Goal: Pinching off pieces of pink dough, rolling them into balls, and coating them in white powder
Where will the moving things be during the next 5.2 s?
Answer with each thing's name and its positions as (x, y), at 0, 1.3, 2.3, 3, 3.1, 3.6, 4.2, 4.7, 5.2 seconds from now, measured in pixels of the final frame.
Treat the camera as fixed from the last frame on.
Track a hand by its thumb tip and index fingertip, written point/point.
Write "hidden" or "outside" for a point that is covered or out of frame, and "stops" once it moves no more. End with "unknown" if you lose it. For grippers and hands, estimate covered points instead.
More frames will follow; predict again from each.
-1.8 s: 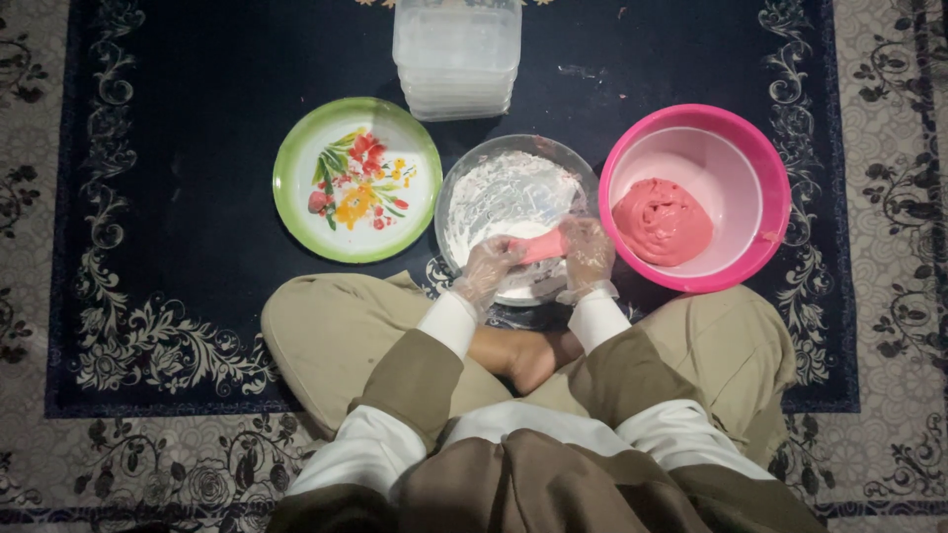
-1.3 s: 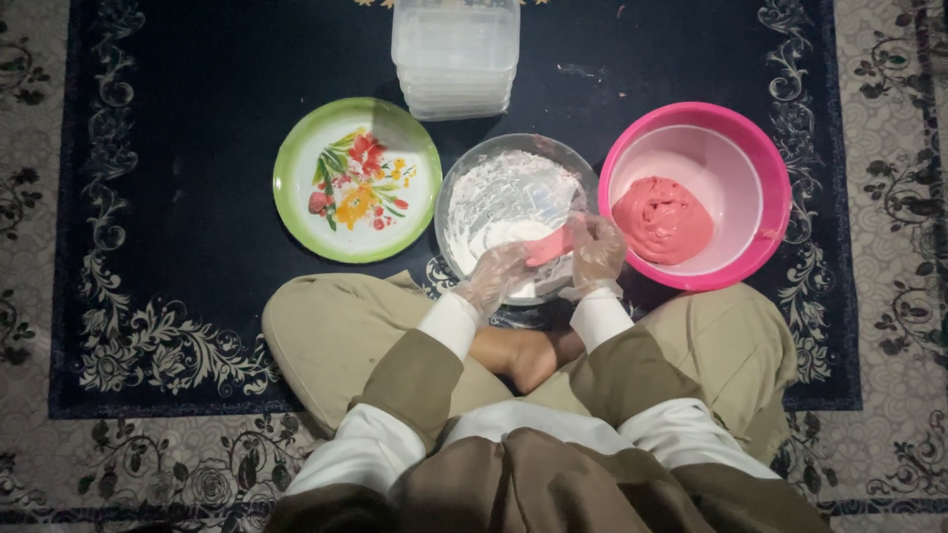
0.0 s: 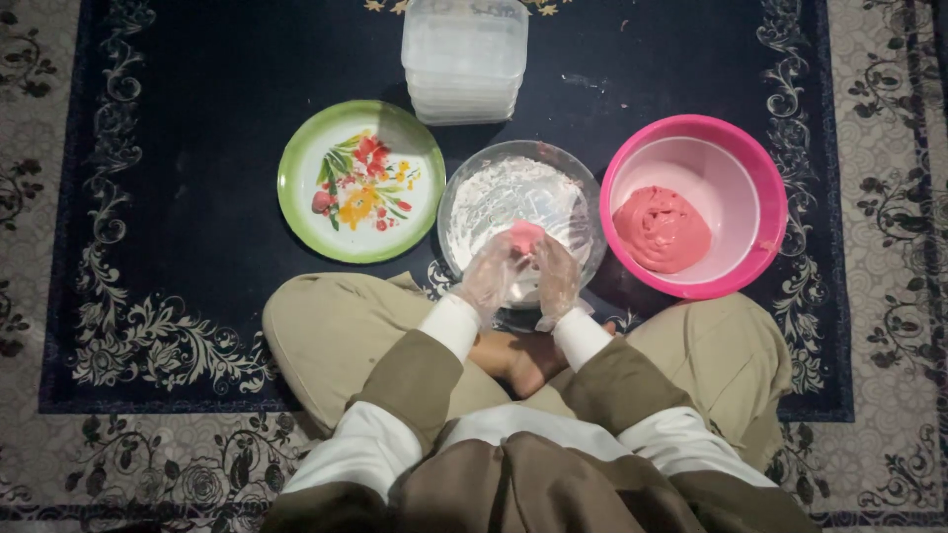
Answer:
small piece of pink dough: (524, 237) (531, 256) (536, 258) (551, 259) (548, 254) (502, 240) (525, 253) (535, 258) (543, 254)
left hand: (521, 241)/(522, 232) (526, 248)/(525, 254) (528, 252)/(530, 254) (539, 261)/(550, 252) (539, 260)/(549, 249) (501, 239)/(510, 240) (527, 254)/(524, 246) (534, 260)/(526, 261) (531, 251)/(527, 260)
right hand: (536, 244)/(539, 235) (530, 246)/(532, 243) (551, 235)/(551, 237) (554, 233)/(561, 238) (537, 242)/(542, 243) (497, 268)/(503, 255) (538, 241)/(538, 241) (553, 238)/(551, 243) (567, 225)/(568, 230)

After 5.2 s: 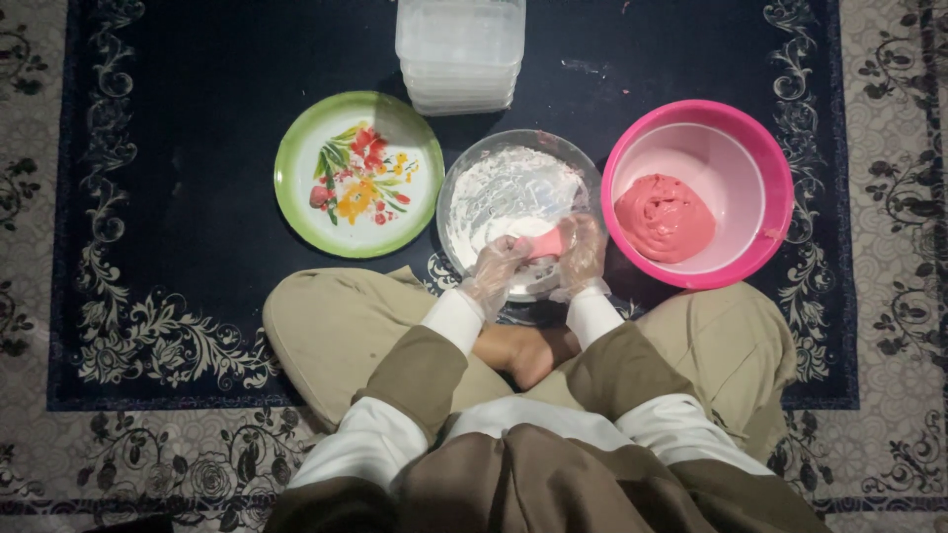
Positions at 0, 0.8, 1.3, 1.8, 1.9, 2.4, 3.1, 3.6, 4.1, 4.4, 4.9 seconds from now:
small piece of pink dough: (544, 244) (551, 243) (518, 234) (525, 249) (528, 248) (517, 245) (521, 249) (530, 244) (545, 242) (543, 245) (507, 240)
left hand: (531, 241)/(528, 251) (527, 249)/(537, 239) (531, 255)/(530, 238) (532, 248)/(534, 240) (528, 245)/(526, 235) (516, 236)/(520, 243) (514, 232)/(516, 245) (513, 230)/(515, 239) (525, 241)/(535, 242) (528, 251)/(541, 245) (522, 225)/(524, 228)
right hand: (567, 215)/(569, 219) (568, 213)/(572, 219) (541, 234)/(537, 218) (528, 231)/(530, 235) (530, 230)/(533, 236) (515, 238)/(521, 240) (532, 231)/(528, 233) (556, 226)/(551, 220) (576, 218)/(572, 221) (560, 224)/(566, 227) (502, 256)/(508, 225)

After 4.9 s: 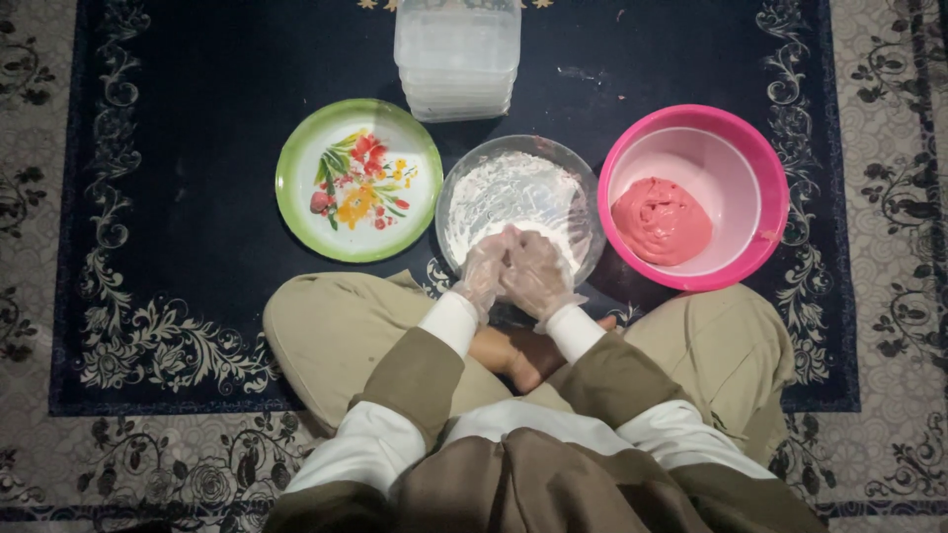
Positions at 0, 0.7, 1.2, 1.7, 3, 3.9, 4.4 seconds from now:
small piece of pink dough: (508, 246) (523, 233) (525, 243) (520, 255) (554, 242) (503, 228) (526, 236)
left hand: (523, 231)/(525, 233) (531, 248)/(531, 230) (519, 239)/(521, 240) (519, 249)/(522, 250) (528, 238)/(538, 239) (497, 222)/(501, 218) (514, 237)/(508, 223)
right hand: (503, 261)/(509, 230) (531, 233)/(535, 233) (545, 237)/(535, 231) (531, 234)/(530, 245) (597, 221)/(590, 229) (527, 241)/(528, 235) (534, 231)/(535, 230)

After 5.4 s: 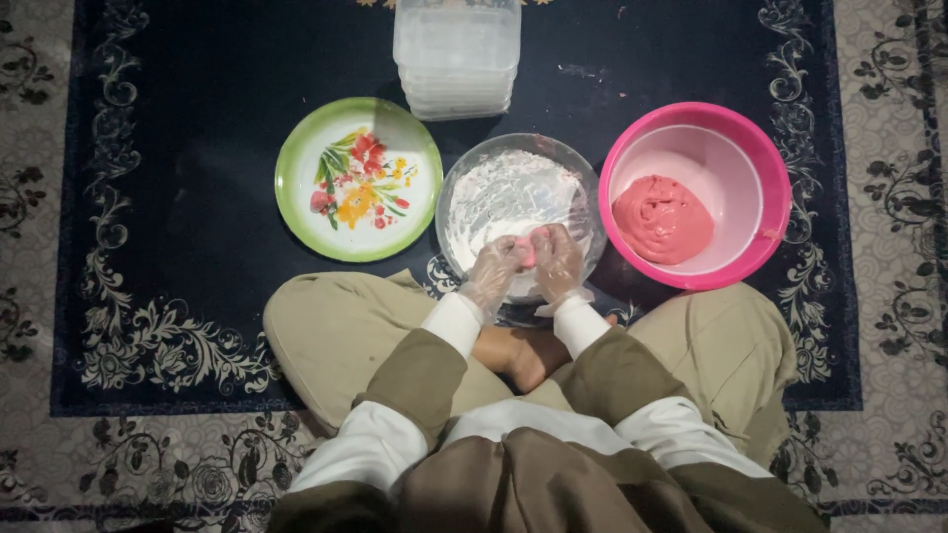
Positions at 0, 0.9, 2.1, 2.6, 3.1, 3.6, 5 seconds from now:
small piece of pink dough: (529, 250) (548, 240) (510, 235) (527, 247) (519, 244) (509, 257) (538, 248)
left hand: (530, 245)/(528, 240) (528, 241)/(528, 238) (520, 236)/(523, 240) (505, 238)/(511, 228) (510, 234)/(510, 237) (498, 234)/(510, 240) (521, 245)/(530, 241)
right hand: (538, 230)/(538, 237) (583, 211)/(581, 217) (542, 235)/(529, 228) (535, 230)/(532, 237) (544, 236)/(545, 218) (509, 251)/(512, 252) (553, 230)/(553, 233)

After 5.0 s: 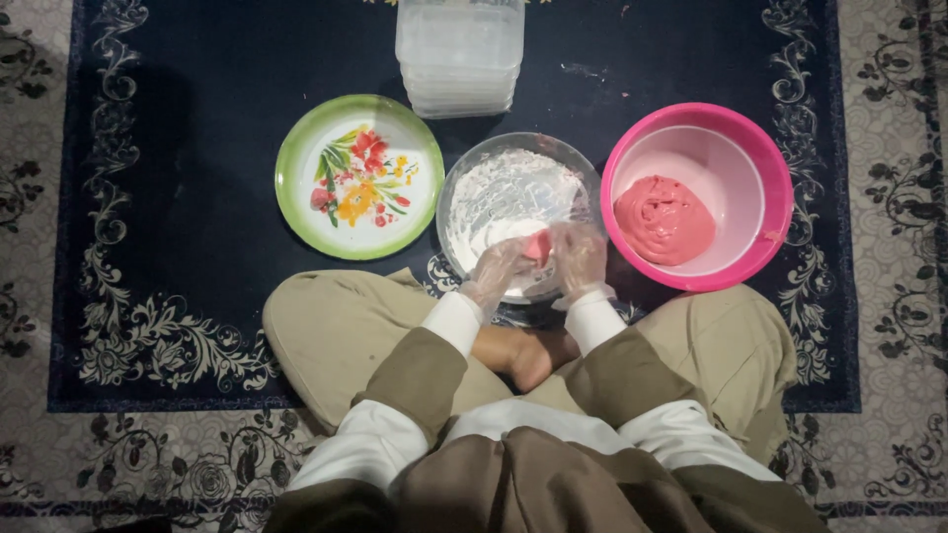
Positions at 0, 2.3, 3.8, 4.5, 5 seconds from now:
small piece of pink dough: (539, 246) (523, 252) (524, 240) (520, 233) (520, 244)
left hand: (522, 242)/(531, 239) (516, 238)/(515, 252) (532, 236)/(538, 240) (520, 228)/(525, 228) (513, 231)/(518, 238)
right hand: (554, 227)/(554, 230) (540, 241)/(532, 245) (521, 250)/(525, 238) (531, 237)/(531, 233) (526, 234)/(527, 240)

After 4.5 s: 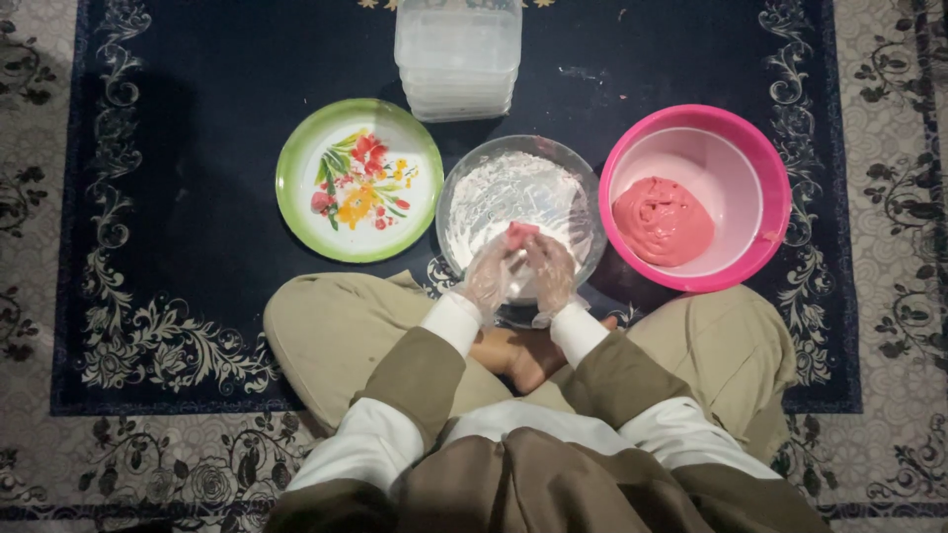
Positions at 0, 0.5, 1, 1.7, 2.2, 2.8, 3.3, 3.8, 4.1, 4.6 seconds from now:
small piece of pink dough: (520, 235) (520, 246) (520, 256) (533, 248) (540, 252) (503, 240) (528, 248) (526, 248) (528, 243) (533, 244)
left hand: (520, 230)/(525, 231) (513, 234)/(518, 241) (516, 246)/(521, 249) (517, 238)/(520, 246) (530, 240)/(535, 248) (511, 233)/(515, 244) (522, 248)/(525, 255) (526, 244)/(523, 238) stops
right hand: (531, 240)/(531, 236) (526, 237)/(527, 242) (531, 240)/(527, 248) (557, 228)/(551, 240) (558, 228)/(558, 241) (511, 253)/(513, 244) (521, 244)/(522, 250) (539, 231)/(539, 235) (539, 233)/(537, 225) (541, 246)/(545, 241)

